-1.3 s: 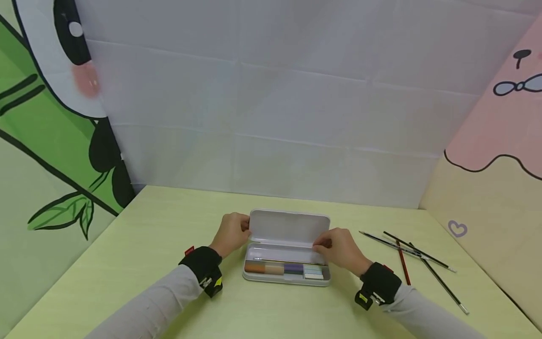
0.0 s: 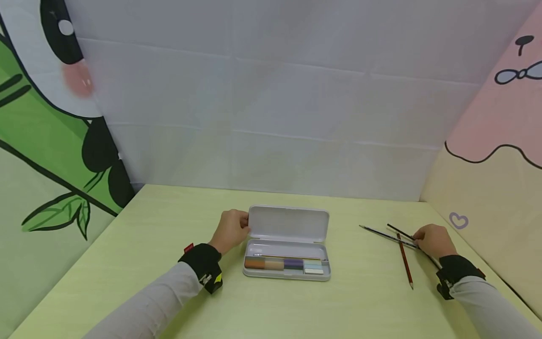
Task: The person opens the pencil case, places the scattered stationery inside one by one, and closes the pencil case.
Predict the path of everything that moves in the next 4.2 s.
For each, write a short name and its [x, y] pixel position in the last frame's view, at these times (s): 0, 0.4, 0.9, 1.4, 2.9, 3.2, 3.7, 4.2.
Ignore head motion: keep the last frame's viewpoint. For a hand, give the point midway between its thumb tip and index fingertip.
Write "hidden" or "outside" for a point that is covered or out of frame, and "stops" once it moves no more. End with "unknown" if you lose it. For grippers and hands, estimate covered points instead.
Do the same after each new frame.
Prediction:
black pencil: [421, 243] [416, 241] [386, 226] [356, 221] [300, 238] [298, 239] [294, 243] [287, 248]
right hand: [406, 240] [400, 236] [372, 224] [342, 219] [287, 237] [285, 239] [281, 242] [276, 248]

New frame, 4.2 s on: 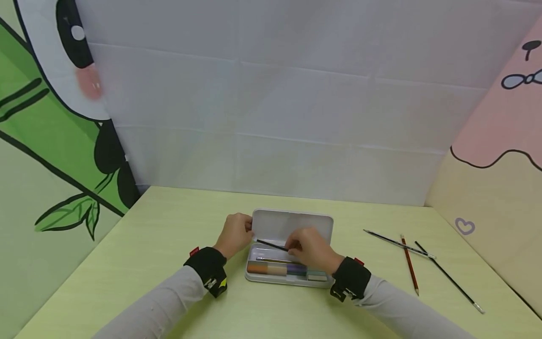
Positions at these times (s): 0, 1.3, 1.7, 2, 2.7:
right hand: [280, 251] [305, 241] [352, 225] [377, 235] [380, 239]

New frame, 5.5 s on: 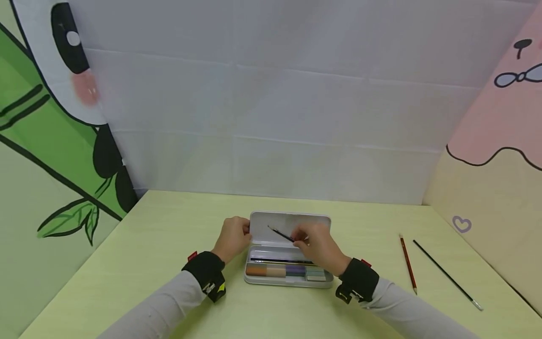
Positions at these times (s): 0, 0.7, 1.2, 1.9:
blue and silver striped pencil: [298, 244] [286, 255] stops
right hand: [284, 242] [280, 250] [283, 251] [330, 246]

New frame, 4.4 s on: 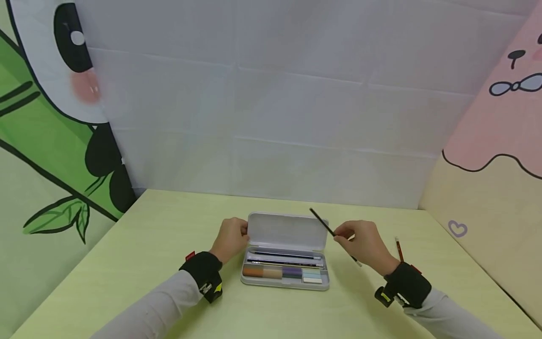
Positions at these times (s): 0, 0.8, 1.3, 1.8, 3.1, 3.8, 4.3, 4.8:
dark green pencil with white eraser: [335, 237] [294, 251] [282, 264] [278, 267] stops
red pencil: [401, 259] [401, 259] [401, 259] [401, 259] [409, 281] [396, 268] [339, 248] [286, 258]
right hand: [327, 237] [284, 249] [279, 260] [300, 256] [401, 279] [384, 263] [329, 246] [283, 257]

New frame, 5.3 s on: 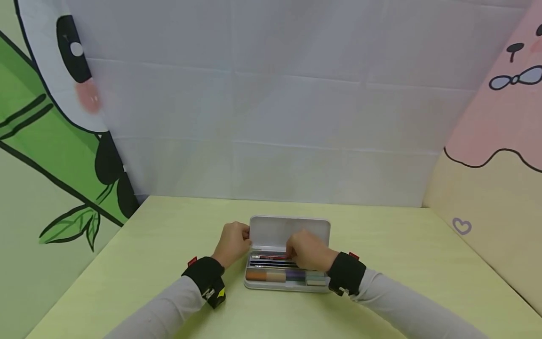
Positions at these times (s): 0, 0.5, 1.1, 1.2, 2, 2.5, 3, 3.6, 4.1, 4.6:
left hand: [245, 237] [245, 237] [245, 236] [245, 237] [245, 214] [246, 226] [250, 261] [253, 273] [252, 272] [251, 258]
right hand: [283, 256] [284, 258] [291, 242] [298, 230] [321, 220] [323, 231] [320, 265] [316, 275] [315, 272] [310, 257]

